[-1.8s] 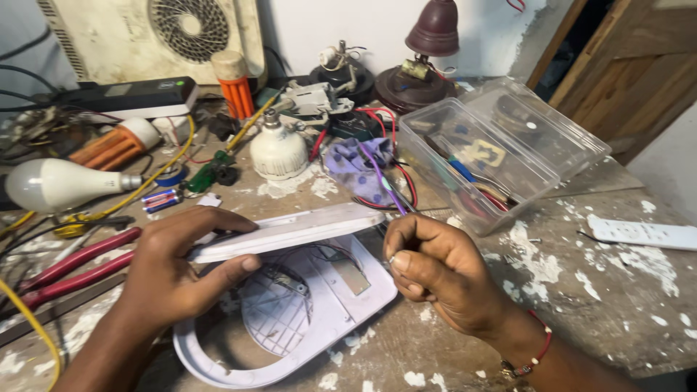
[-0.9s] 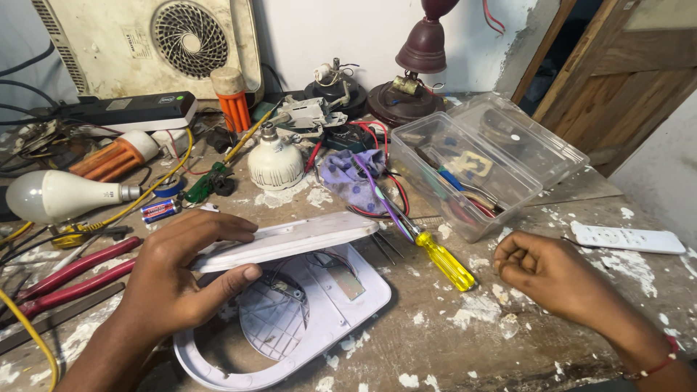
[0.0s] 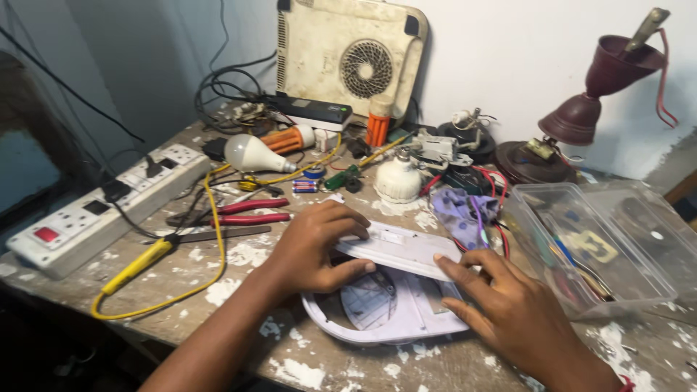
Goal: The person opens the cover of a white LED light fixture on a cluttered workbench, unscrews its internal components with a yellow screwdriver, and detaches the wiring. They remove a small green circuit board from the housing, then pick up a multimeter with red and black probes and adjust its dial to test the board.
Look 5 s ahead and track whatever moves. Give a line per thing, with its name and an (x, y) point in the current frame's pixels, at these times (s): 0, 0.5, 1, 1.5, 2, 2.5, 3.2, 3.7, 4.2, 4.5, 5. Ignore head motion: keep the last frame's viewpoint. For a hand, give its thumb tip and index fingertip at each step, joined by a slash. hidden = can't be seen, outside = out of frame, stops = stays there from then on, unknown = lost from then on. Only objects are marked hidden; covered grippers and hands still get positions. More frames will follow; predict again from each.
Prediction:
white plastic fixture cover: (397, 249) (400, 247) (406, 243) (409, 245) (406, 248) (410, 248) (410, 240) (413, 223) (426, 222) (435, 220) (437, 216)
white fixture housing with wiring: (387, 305) (387, 305) (387, 305) (388, 300) (388, 301) (392, 290) stops
left hand: (368, 268)/(360, 240) (366, 274)/(359, 238) (365, 265)/(356, 235) (369, 262)/(357, 232) (367, 264)/(357, 235) (367, 264)/(356, 236) (365, 253)/(355, 228) (342, 219)/(335, 197) (344, 210)/(344, 205) (352, 201)/(352, 197) (355, 200)/(358, 195)
right hand: (453, 310)/(441, 260) (466, 282)/(451, 254) (471, 280)/(476, 239) (463, 298)/(467, 299) (460, 299)/(466, 304) (474, 292)/(484, 249) (487, 276)/(467, 235) (475, 244)/(478, 226) (490, 229)/(489, 232) (499, 224)/(498, 239) (494, 228)/(498, 230)

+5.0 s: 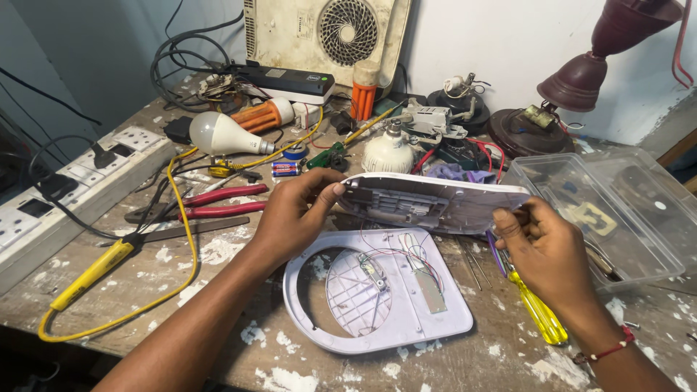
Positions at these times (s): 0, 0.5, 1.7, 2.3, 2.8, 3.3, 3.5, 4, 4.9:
white plastic fixture cover: (433, 204) (431, 206) (436, 198) (411, 190) (387, 189) (388, 193) (387, 192) (384, 193) (418, 202)
red-handled pliers: (196, 206) (196, 206) (196, 206) (196, 206) (196, 206) (203, 203) (203, 203) (229, 205) (275, 163)
right hand: (497, 216)/(500, 216) (523, 230)/(522, 209) (389, 129)/(393, 116) (301, 157)/(293, 144) (242, 198)/(232, 179) (256, 190)/(252, 180) (253, 190)/(249, 179) (266, 194)/(265, 178) (318, 172)/(318, 143)

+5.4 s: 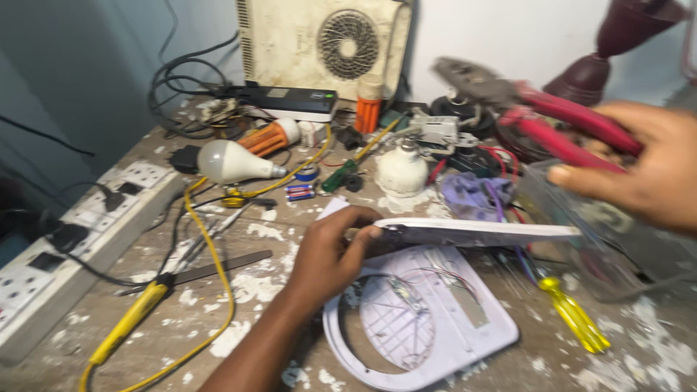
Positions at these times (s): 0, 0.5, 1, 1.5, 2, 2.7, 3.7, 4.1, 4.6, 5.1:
white plastic fixture cover: (474, 233) (466, 237) (467, 242) (466, 236) (465, 230) (459, 216) (450, 203) (448, 199) (446, 197) (441, 197)
red-handled pliers: (534, 112) (611, 342) (532, 308) (521, 301) (518, 302) (511, 297) (507, 293) stops
left hand: (375, 230)/(376, 221) (374, 238)/(378, 228) (374, 241)/(377, 232) (374, 234)/(375, 225) (376, 227)/(375, 218) (377, 210)/(373, 206) (376, 206)/(381, 202) (377, 206)/(378, 195) (375, 209)/(379, 194) (370, 211)/(375, 198)
right hand: (561, 183)/(578, 143) outside/(645, 356) (537, 351)/(571, 330) (523, 342)/(569, 317) (520, 345)/(567, 321) (515, 340)/(559, 316) (518, 343)/(550, 307) (520, 341)/(550, 306) stops

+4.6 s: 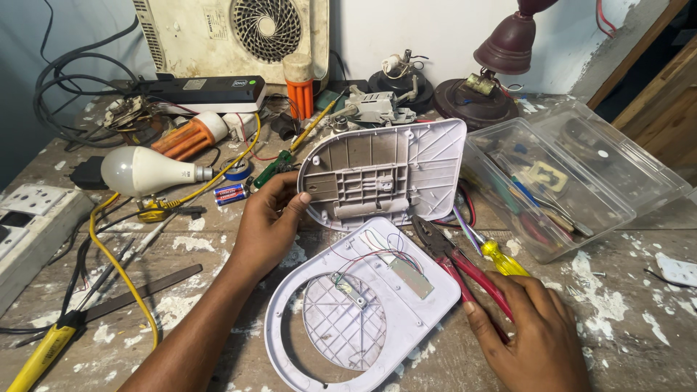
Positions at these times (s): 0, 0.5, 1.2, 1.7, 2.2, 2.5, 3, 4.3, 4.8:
white plastic fixture cover: (382, 174) (377, 175) (366, 174) (364, 173) (366, 175) (368, 178) (372, 181) (379, 203) (378, 207)
red-handled pliers: (453, 264) (452, 264) (450, 256) (450, 254) (449, 256) (463, 258) stops
right hand: (468, 309)/(492, 272) (473, 310)/(493, 270) (471, 301)/(493, 262) (472, 300)/(491, 264) (469, 306)/(489, 266) (482, 311)/(510, 271) (489, 309)/(516, 274) stops

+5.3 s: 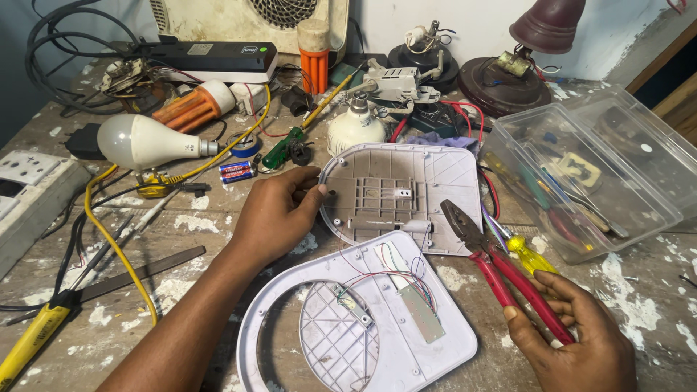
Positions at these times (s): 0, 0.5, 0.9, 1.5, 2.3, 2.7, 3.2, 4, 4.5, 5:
red-handled pliers: (490, 258) (504, 250) (410, 183) (233, 195) (242, 202) (247, 202) (249, 199) (224, 212) stops
yellow-handled screwdriver: (524, 252) (524, 252) (524, 252) (524, 252) (524, 252) (524, 252) (524, 252) (524, 252) (525, 253) (551, 249)
left hand: (321, 193)/(316, 177) (304, 177)/(300, 160) (255, 146)/(261, 147) (184, 174)/(178, 183) (218, 226)/(200, 209) (221, 226)/(203, 212) (227, 228)/(207, 201) (356, 227)/(349, 203) (393, 247)/(385, 226) (351, 234)/(346, 220)
right hand: (512, 314)/(544, 279) (525, 306)/(557, 272) (437, 229)/(456, 184) (258, 212)/(249, 169) (264, 216)/(256, 182) (267, 215)/(257, 183) (278, 203)/(258, 163) (635, 275)/(638, 249) (557, 277)/(581, 265) (555, 271)/(589, 258)

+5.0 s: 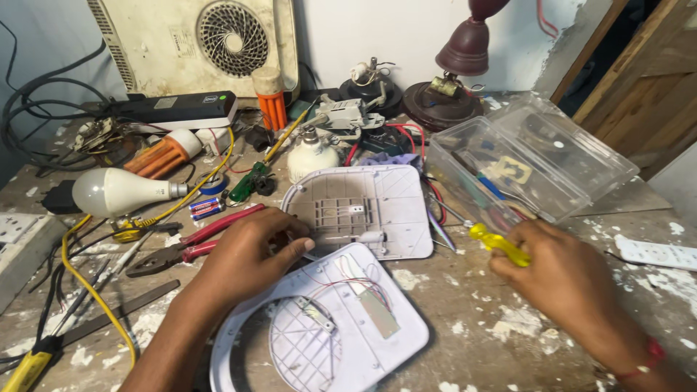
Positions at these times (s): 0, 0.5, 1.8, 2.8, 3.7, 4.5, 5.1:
white fixture housing with wiring: (321, 323) (322, 323) (324, 322) (344, 307) (338, 317) (325, 322) (323, 323)
yellow-handled screwdriver: (495, 242) (510, 216) (515, 167) (447, 213) (426, 215) (378, 216) (382, 218)
left hand: (309, 248)/(305, 237) (308, 259)/(306, 248) (308, 264)/(300, 246) (330, 305)/(300, 228) (324, 316)/(304, 240) (315, 299)/(292, 245) (298, 281)/(286, 278)
right hand: (491, 259)/(518, 244) (508, 226)/(537, 217) (539, 166)/(535, 158) (458, 204)/(445, 182) (426, 203)/(418, 183) (376, 216)/(378, 164) (377, 228)/(383, 168)

